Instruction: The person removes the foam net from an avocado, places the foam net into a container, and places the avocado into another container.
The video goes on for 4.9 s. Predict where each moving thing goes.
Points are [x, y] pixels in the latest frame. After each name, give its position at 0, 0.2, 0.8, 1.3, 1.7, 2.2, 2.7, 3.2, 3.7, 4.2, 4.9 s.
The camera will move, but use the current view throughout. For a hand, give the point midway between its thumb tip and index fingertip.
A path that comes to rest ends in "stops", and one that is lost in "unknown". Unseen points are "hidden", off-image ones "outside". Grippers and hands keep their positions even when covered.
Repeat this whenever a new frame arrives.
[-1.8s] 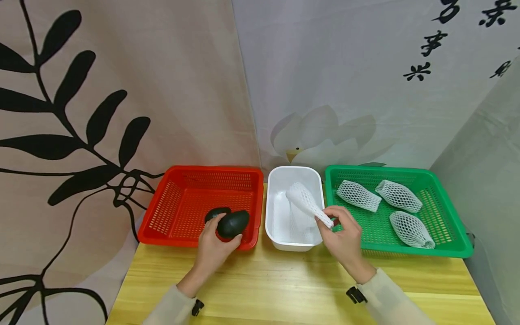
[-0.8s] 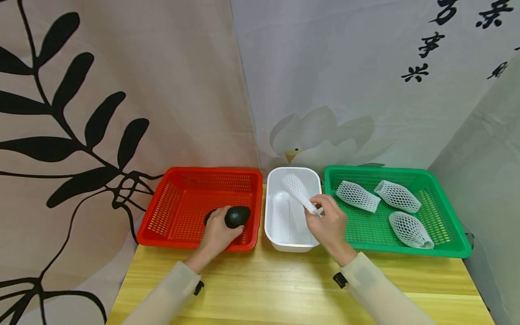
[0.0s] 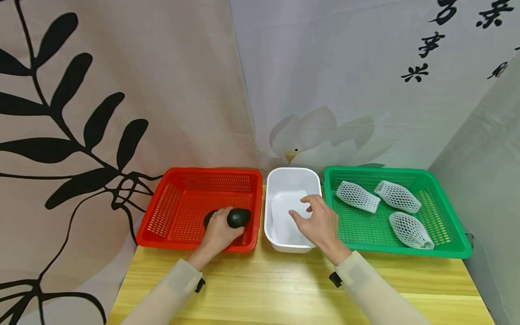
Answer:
dark green avocado: [409, 229] [409, 229] [409, 229] [409, 229] [409, 229] [409, 229] [405, 221] [406, 225] [406, 223] [406, 220] [401, 212]
white foam net: [411, 230] [411, 230] [411, 230] [411, 230] [411, 230] [411, 230] [403, 220] [405, 224] [404, 223] [405, 219] [399, 212]
left hand: [234, 218] [234, 218] [236, 220] [236, 223] [234, 224] [235, 224] [233, 224] [232, 223] [229, 221] [220, 218] [220, 217]
right hand: [291, 207] [294, 207] [322, 208] [348, 213] [366, 210] [379, 209] [392, 214] [401, 220] [402, 223] [403, 220] [393, 213]

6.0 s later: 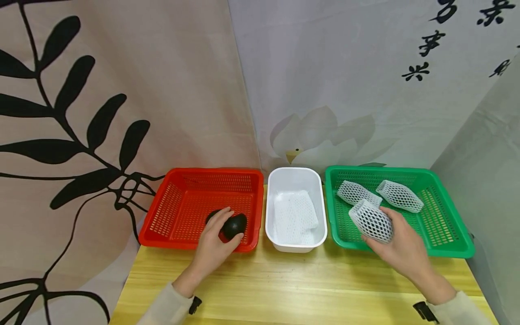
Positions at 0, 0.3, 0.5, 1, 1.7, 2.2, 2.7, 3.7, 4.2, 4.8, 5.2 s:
dark green avocado: [374, 222] [366, 230] [361, 236] [346, 253] [330, 268] [322, 274] [313, 277] stops
white foam net: [371, 221] [364, 229] [359, 235] [344, 252] [329, 267] [321, 273] [311, 277] [313, 277] [316, 277] stops
left hand: [234, 224] [239, 229] [242, 234] [249, 247] [262, 261] [272, 273] [278, 277] [284, 272] [293, 272] [294, 272] [299, 275]
right hand: [367, 223] [359, 232] [354, 238] [340, 251] [326, 266] [318, 274] [308, 276] [311, 277] [314, 276] stops

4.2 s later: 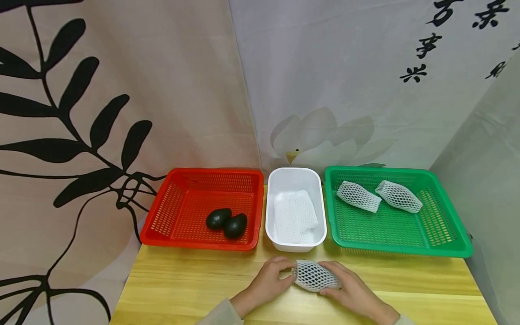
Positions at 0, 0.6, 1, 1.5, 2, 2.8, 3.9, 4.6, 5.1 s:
dark green avocado: [314, 276] [313, 277] [312, 278] [307, 280] [303, 281] [290, 277] [244, 241] [215, 219] [199, 218]
white foam net: [316, 276] [317, 277] [319, 278] [318, 279] [316, 280] [324, 276] [325, 250] [321, 226] [318, 214]
left hand: [292, 271] [294, 272] [298, 275] [303, 279] [300, 280] [291, 277] [240, 242] [212, 220] [197, 218]
right hand: [313, 276] [314, 276] [315, 277] [317, 279] [318, 279] [331, 275] [335, 255] [329, 235] [326, 224]

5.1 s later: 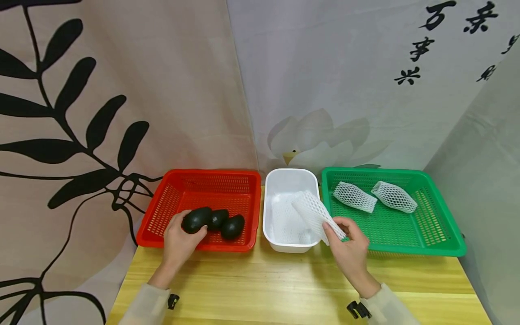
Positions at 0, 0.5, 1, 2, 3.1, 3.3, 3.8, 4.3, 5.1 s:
dark green avocado: [197, 219] [191, 219] [189, 217] [187, 219] [187, 224] [187, 225] [188, 226] [189, 226] [183, 230]
white foam net: [315, 214] [310, 201] [302, 194] [301, 216] stops
dark green avocado: [353, 196] [353, 196] [353, 196] [353, 196] [353, 196] [347, 191] [346, 192] stops
white foam net: [355, 197] [355, 197] [355, 197] [355, 197] [355, 197] [345, 191] [344, 192] stops
left hand: [195, 219] [187, 218] [185, 218] [183, 219] [180, 225] [179, 226] [180, 223] [181, 220] [186, 213]
right hand: [323, 224] [315, 212] [308, 203] [304, 205] [337, 190] [337, 190] [342, 193] stops

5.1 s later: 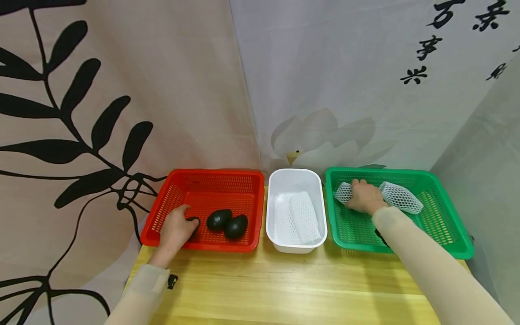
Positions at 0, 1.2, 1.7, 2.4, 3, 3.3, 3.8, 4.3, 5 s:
dark green avocado: [346, 193] [350, 196] [353, 201] [349, 221] [339, 241] [334, 252] [324, 268] [317, 276] [311, 279]
white foam net: [344, 193] [348, 195] [351, 200] [347, 221] [338, 242] [333, 253] [323, 270] [316, 278] [310, 281]
left hand: [189, 212] [209, 209] [218, 213] [234, 224] [250, 237] [256, 245] [265, 261] [274, 270] [280, 277]
right hand: [346, 196] [348, 196] [349, 201] [341, 220] [332, 239] [327, 250] [318, 267] [310, 275] [305, 277]

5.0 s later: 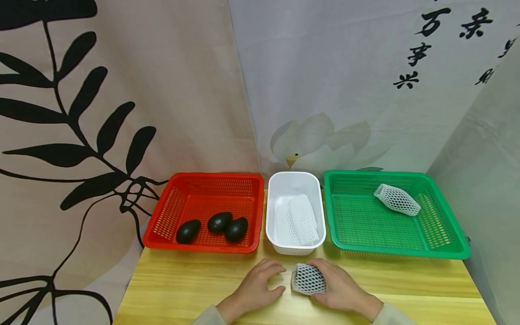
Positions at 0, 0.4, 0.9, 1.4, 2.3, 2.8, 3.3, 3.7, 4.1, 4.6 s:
dark green avocado: [310, 279] [309, 278] [310, 275] [311, 278] [304, 282] [294, 279] [284, 273] [270, 266] [254, 255] [239, 241]
white foam net: [309, 279] [308, 278] [312, 275] [315, 277] [316, 281] [320, 280] [323, 278] [324, 277] [324, 263] [316, 236]
left hand: [280, 278] [283, 276] [288, 271] [294, 274] [299, 283] [294, 279] [281, 275] [266, 268] [250, 257] [234, 243]
right hand: [305, 278] [304, 277] [311, 275] [315, 277] [318, 281] [323, 281] [327, 281] [328, 281] [330, 268] [323, 243]

